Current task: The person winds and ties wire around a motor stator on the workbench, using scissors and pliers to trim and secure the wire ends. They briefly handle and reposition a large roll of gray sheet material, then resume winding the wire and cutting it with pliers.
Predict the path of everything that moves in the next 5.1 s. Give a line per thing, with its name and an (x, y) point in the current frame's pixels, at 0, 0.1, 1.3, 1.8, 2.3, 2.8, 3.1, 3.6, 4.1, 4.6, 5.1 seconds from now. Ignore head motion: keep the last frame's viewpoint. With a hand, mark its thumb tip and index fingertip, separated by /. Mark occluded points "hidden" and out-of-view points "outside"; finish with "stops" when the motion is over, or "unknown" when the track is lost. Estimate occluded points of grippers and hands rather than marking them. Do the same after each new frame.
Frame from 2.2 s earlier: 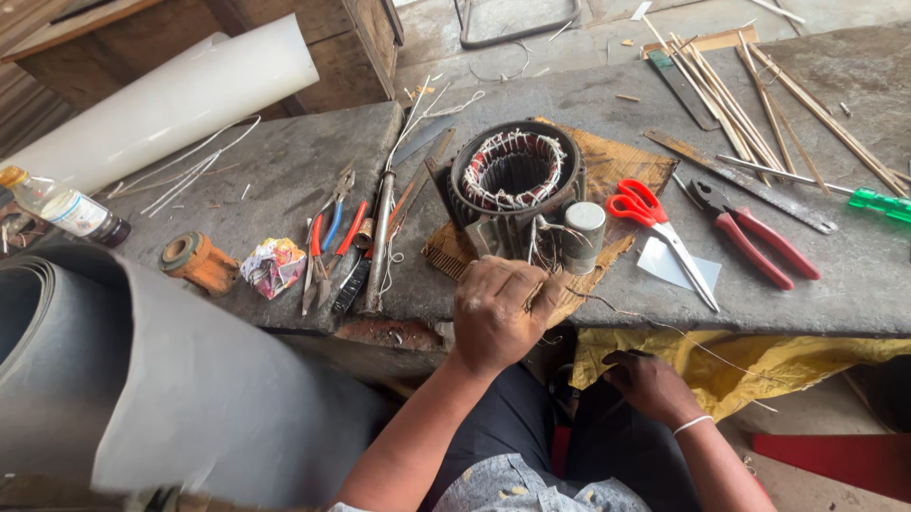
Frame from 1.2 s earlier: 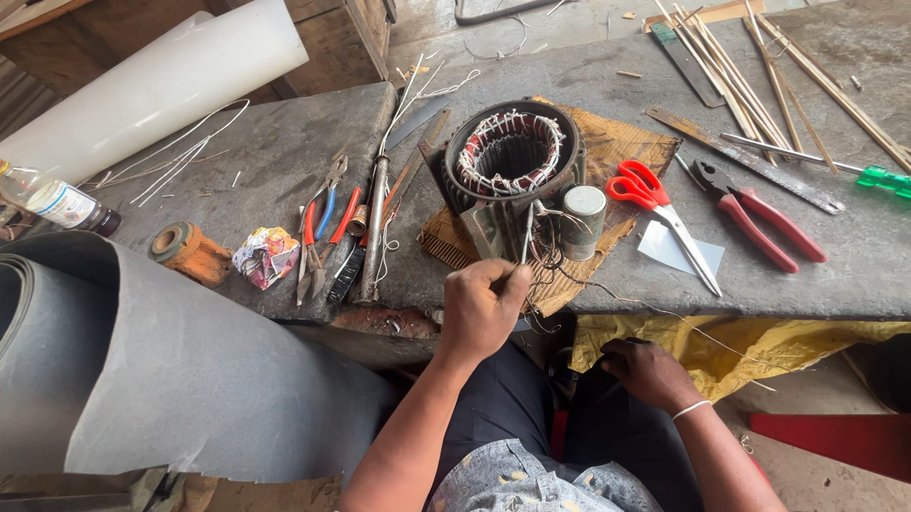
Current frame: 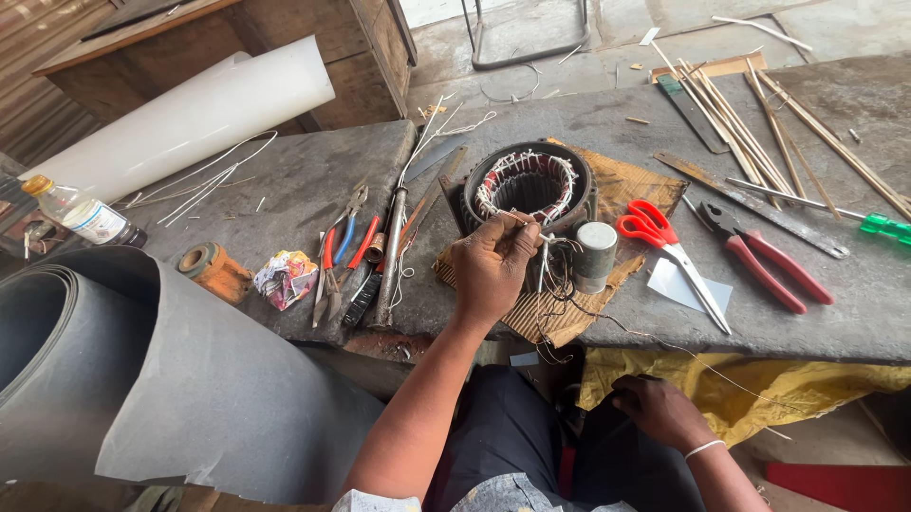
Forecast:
red-handled scissors: (670, 252) (670, 252) (689, 179) (583, 238) (578, 243) (612, 285) (637, 315) (603, 329) (637, 349) (567, 315) (637, 299)
white-sleeved lead wires: (545, 247) (547, 247) (532, 255) (536, 259) (535, 261) (543, 253) (538, 260) (540, 261) (560, 268) (541, 277) (558, 277)
left hand: (535, 226)/(536, 222) (539, 225)/(540, 220) (550, 221)/(549, 210) (558, 237)/(553, 227) (562, 243)/(552, 231) (558, 247)/(550, 238) (555, 250)/(562, 243) (553, 249)/(556, 238) (560, 261)/(556, 253) (543, 258)/(555, 252) (556, 276)/(559, 271)
right hand: (617, 402)/(618, 385) (617, 404)/(617, 388) (704, 188)/(700, 173) (593, 258)/(583, 232) (572, 258)/(555, 220) (712, 199)/(664, 183) (628, 263)/(629, 226) (590, 272)/(597, 268) (621, 284)/(632, 247) (548, 268)/(578, 259) (594, 305)/(610, 286)

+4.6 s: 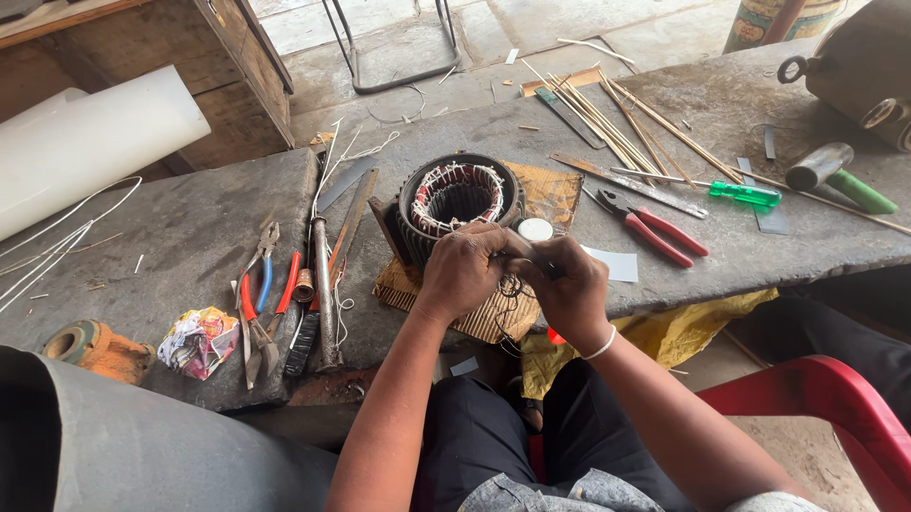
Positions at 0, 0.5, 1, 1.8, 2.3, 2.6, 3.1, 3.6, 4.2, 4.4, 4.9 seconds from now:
red-handled scissors: (552, 299) (626, 273) (604, 218) (624, 236) (588, 222) (590, 209) (614, 217) (596, 253) (538, 258) (535, 254) (610, 323)
left hand: (508, 256)/(518, 248) (522, 270)/(524, 265) (523, 266)/(524, 259) (511, 245)/(513, 240) (498, 251)/(514, 241) (492, 247)/(511, 240) (504, 247)/(510, 242) (502, 246)/(512, 237) (511, 244)/(498, 243) (514, 243)/(504, 243) (521, 257)/(513, 253)
right hand: (513, 264)/(537, 251) (564, 288)/(575, 268) (536, 278)/(532, 265) (571, 278)/(566, 264) (522, 273)/(501, 251) (522, 265)/(503, 255) (544, 270)/(527, 242) (532, 264)/(527, 242) (529, 271)/(531, 241) (524, 262)/(525, 240) (612, 274)/(605, 264)

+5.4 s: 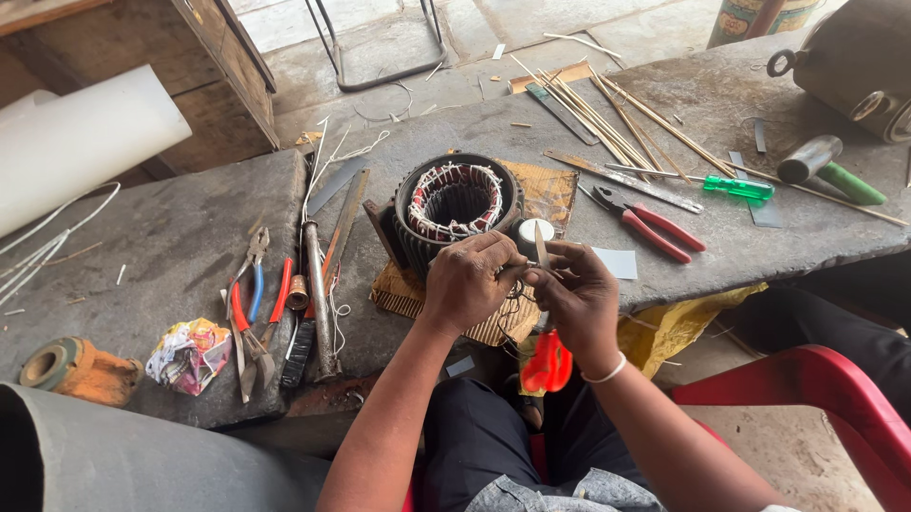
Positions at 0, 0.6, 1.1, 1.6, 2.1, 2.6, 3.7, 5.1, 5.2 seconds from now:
red-handled scissors: (547, 320) (649, 341) (630, 289) (661, 360) (655, 364) (667, 367) (619, 250) (633, 301) (654, 406)
white-sleeved lead wires: (518, 270) (530, 282) (532, 275) (506, 253) (503, 252) (509, 251) (514, 270) (533, 275) (519, 270)
left hand: (523, 265)/(516, 260) (527, 273)/(516, 267) (536, 275)/(524, 261) (497, 228)/(501, 227) (494, 224)/(502, 223) (464, 212)/(489, 216) (508, 251)/(519, 235) (526, 266)/(523, 257) (512, 254)/(508, 248)
right hand: (532, 275)/(545, 248) (608, 287)/(628, 268) (549, 306)/(556, 291) (651, 318)/(666, 319) (643, 323)/(655, 323) (661, 320)/(675, 321) (533, 264)/(516, 246) (576, 326)/(575, 297) (598, 372)/(580, 318)

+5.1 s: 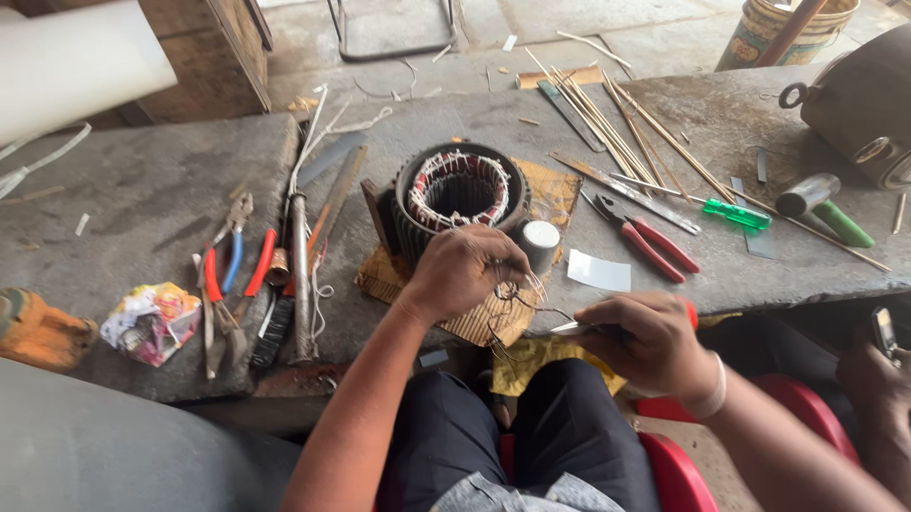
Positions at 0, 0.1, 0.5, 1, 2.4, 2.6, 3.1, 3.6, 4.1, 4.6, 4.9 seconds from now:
red-handled scissors: (633, 321) (637, 430) (587, 474) (576, 476) (566, 474) (585, 486) (642, 393) (609, 257) (613, 250) stops
white-sleeved lead wires: (528, 280) (516, 274) (510, 263) (510, 263) (510, 263) (510, 263) (521, 275) (516, 261) (503, 251) (502, 260) (502, 260)
long thin dark wire: (561, 313) (561, 313) (561, 313) (561, 313) (561, 313) (561, 313) (561, 313) (561, 313) (561, 313) (561, 313) (541, 338)
left hand: (526, 271)/(523, 262) (515, 258)/(512, 252) (545, 400)/(540, 371) (543, 395)/(538, 381) (479, 371)/(491, 357) (461, 332)/(466, 322) (522, 256)/(519, 257) (369, 260)/(384, 252) (472, 298)/(471, 298) (506, 323)/(492, 293) (507, 301)/(514, 304)
right hand: (571, 340)/(574, 311) (585, 388)/(573, 330) (584, 411)/(540, 392) (573, 408)/(534, 391) (564, 398)/(508, 391) (574, 416)/(535, 400) (646, 349)/(636, 322) (604, 210)/(619, 164) (558, 274)/(556, 258) (536, 423)/(532, 407) (528, 425)/(521, 410)

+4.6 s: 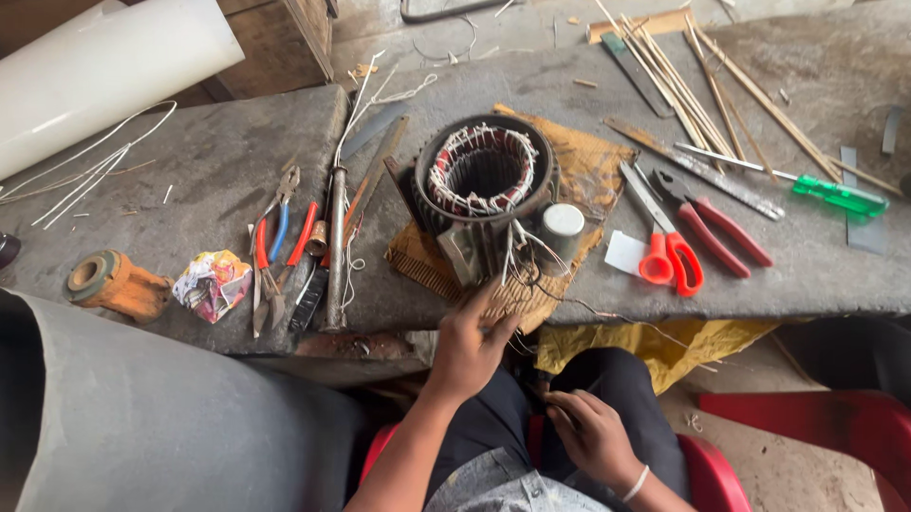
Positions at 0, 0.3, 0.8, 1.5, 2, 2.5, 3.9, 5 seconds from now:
white-sleeved lead wires: (518, 242) (518, 242) (518, 242) (518, 242) (518, 242) (525, 255) (494, 208) (489, 217)
long thin dark wire: (595, 313) (561, 328) (518, 377) (535, 372) (524, 370) (523, 360) stops
left hand: (514, 313)/(505, 280) (525, 287)/(536, 290) (496, 314)/(515, 324) (508, 336)/(512, 319) (507, 325)/(522, 322) (528, 278)/(546, 214) (477, 180)/(476, 168) (474, 197)/(476, 175)
right hand: (551, 413)/(547, 397) (544, 414)/(539, 398) (554, 418)/(549, 403) (554, 415)/(552, 401) (559, 409)/(554, 393) (556, 415)/(548, 398) (611, 347)/(614, 327) (583, 193)/(580, 166)

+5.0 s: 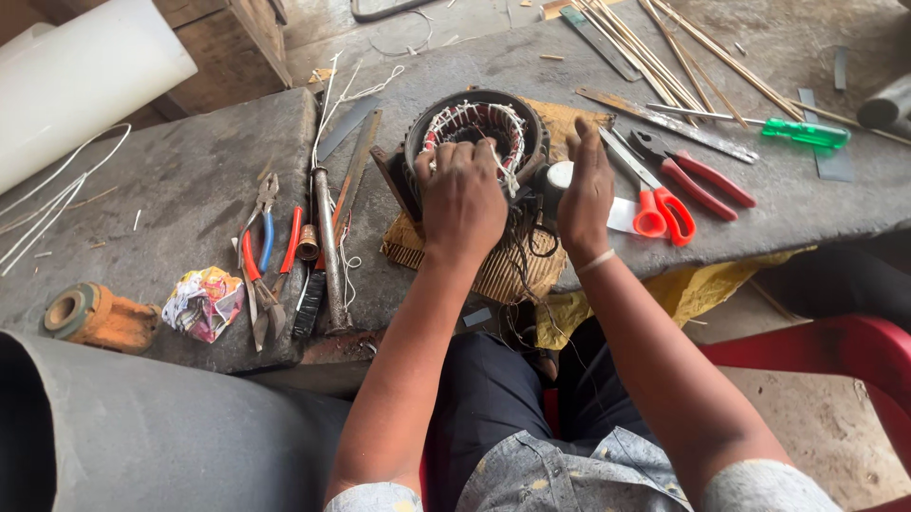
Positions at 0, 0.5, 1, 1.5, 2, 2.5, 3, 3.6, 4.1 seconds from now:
large red-handled pliers: (685, 172) (685, 172) (685, 172) (685, 172) (684, 165) (750, 141) (570, 274) (566, 264) (566, 240)
gray cylindrical capacitor: (559, 189) (557, 185) (565, 161) (571, 172) stops
long thin dark wire: (541, 306) (541, 306) (541, 306) (541, 306) (553, 309) (564, 325) (549, 307) (543, 301) (541, 308)
left hand: (486, 159)/(484, 137) (538, 83)/(529, 93) (535, 85)/(527, 100) (502, 214)/(496, 225) (528, 242)/(518, 239) (533, 230)/(525, 223) (510, 188)/(519, 170) (507, 194)/(520, 171) (497, 187)/(506, 162)
right hand: (594, 139)/(580, 120) (589, 132)/(549, 136) (602, 97)/(549, 93) (698, 196)/(718, 172) (677, 196)/(705, 151) (737, 157)/(729, 139) (600, 299)/(568, 288) (599, 280)/(553, 272) (566, 277)/(571, 239)

